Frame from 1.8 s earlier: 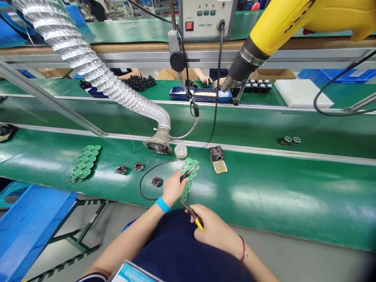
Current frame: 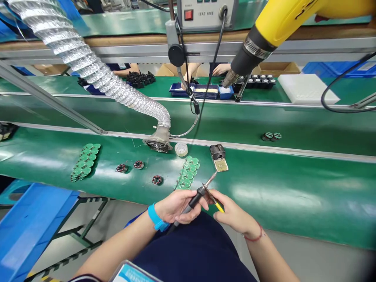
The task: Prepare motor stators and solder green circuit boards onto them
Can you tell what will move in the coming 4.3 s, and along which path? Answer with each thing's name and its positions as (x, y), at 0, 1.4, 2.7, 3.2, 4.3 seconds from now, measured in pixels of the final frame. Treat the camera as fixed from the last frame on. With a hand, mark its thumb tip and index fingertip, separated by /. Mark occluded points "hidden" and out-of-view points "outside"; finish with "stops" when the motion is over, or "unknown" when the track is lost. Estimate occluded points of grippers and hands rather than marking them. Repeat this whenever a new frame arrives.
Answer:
soldering iron: (194, 200) (196, 190) (194, 186) (196, 205) (190, 214)
yellow-handled pliers: (215, 201) (216, 201) (208, 205) (217, 213) (225, 207)
left hand: (198, 191)/(206, 210) (200, 185)/(203, 198) (199, 189)/(196, 196) (199, 197)/(203, 220) (195, 204)/(192, 229)
right hand: (219, 217)/(203, 197) (216, 218)/(204, 198) (208, 220)/(201, 207) (221, 229)/(203, 213) (222, 219)/(208, 197)

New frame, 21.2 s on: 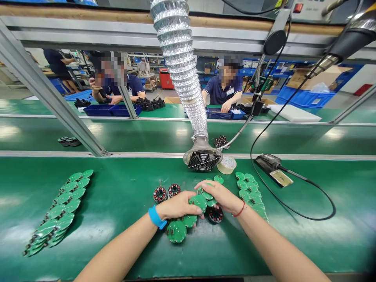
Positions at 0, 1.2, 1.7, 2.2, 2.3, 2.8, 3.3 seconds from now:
stack of green circuit board panels: (196, 206) (201, 207) (202, 197) (201, 195) (203, 188) (208, 193) (205, 192)
left hand: (204, 212)/(205, 208) (202, 204)/(200, 207) (202, 191)/(200, 191) (196, 177)/(198, 177) (202, 186)/(200, 182) (205, 190)/(203, 187) (200, 188)/(199, 186)
right hand: (201, 185)/(196, 193) (202, 189)/(203, 194) (205, 176)/(206, 180) (200, 184)/(201, 185) (204, 182)/(206, 182) (211, 182)/(207, 186) (207, 184)/(204, 188)

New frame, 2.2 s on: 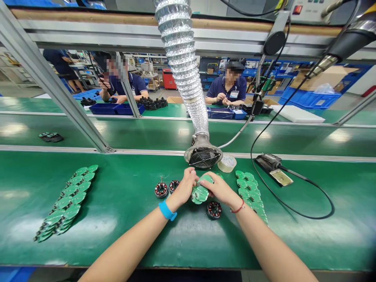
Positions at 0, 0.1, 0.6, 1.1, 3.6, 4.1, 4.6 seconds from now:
stack of green circuit board panels: (201, 190) (203, 184) (207, 189) (202, 189) (203, 182) stops
bunch of motor stators: (232, 143) (232, 143) (232, 143) (232, 143) hidden (152, 164) (149, 168)
left hand: (196, 173)/(199, 173) (202, 182)/(200, 178) (205, 185)/(203, 182) (200, 184)/(199, 182) unknown
right hand: (200, 180)/(201, 181) (204, 178)/(206, 178) (210, 178)/(207, 183) (206, 180)/(204, 184) (276, 170)/(281, 166) unknown

